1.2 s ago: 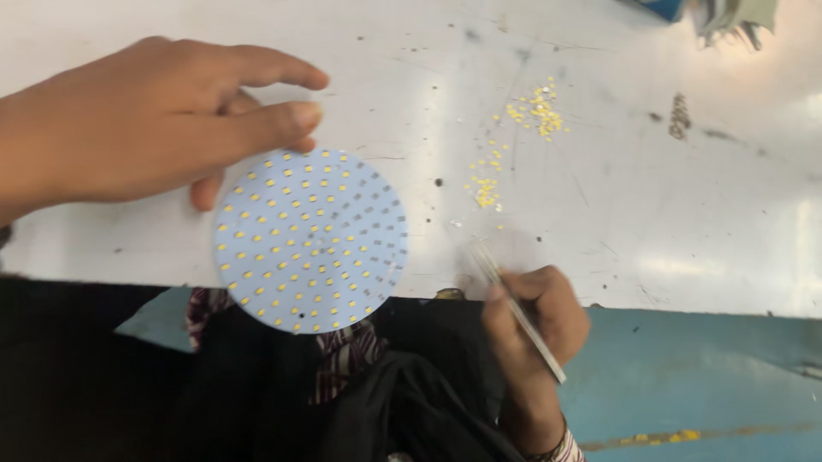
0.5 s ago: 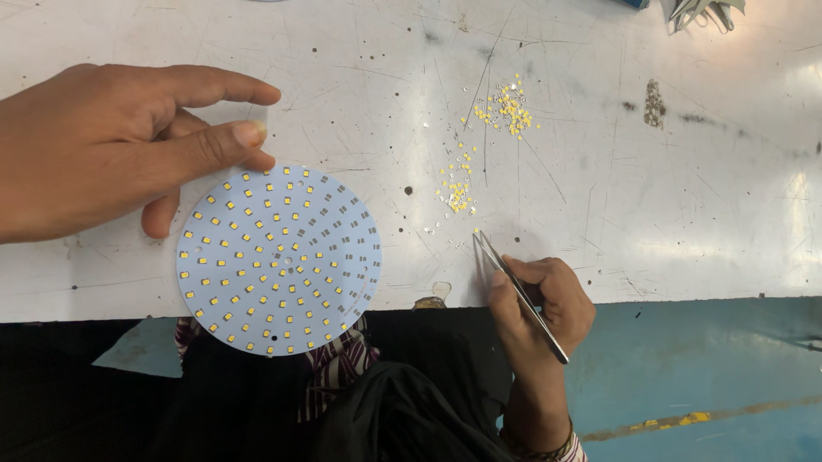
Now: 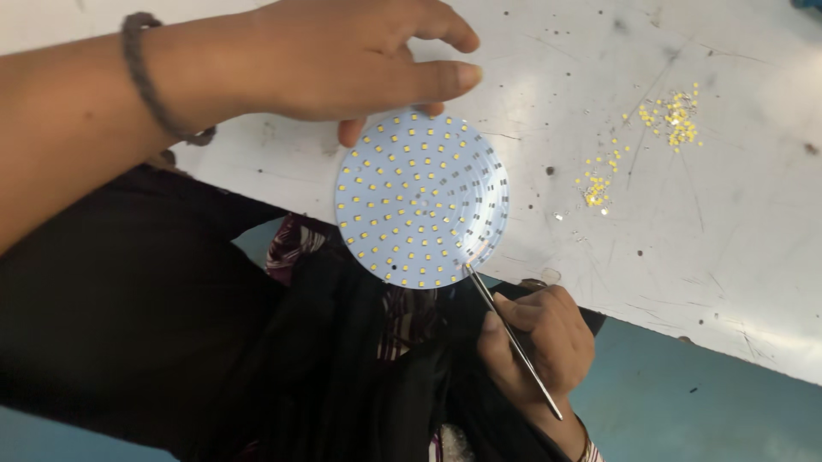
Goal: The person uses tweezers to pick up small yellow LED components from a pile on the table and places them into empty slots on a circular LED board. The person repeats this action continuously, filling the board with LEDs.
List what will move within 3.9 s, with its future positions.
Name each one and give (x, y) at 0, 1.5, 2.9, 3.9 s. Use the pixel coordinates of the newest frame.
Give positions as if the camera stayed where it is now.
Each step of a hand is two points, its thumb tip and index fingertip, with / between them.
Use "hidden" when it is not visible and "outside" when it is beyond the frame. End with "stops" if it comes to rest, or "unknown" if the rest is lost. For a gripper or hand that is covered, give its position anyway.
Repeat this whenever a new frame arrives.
metal tweezers: (512, 340) (604, 303) (522, 343) (569, 297)
small yellow LED chip: hidden (553, 224) (471, 271) hidden
left hand: (461, 82)/(453, 34) (471, 95)/(457, 55) (457, 94)/(452, 47) (465, 94)/(462, 42)
right hand: (487, 305)/(506, 310) (578, 271)/(592, 270) (496, 308)/(516, 312) (541, 267)/(561, 271)

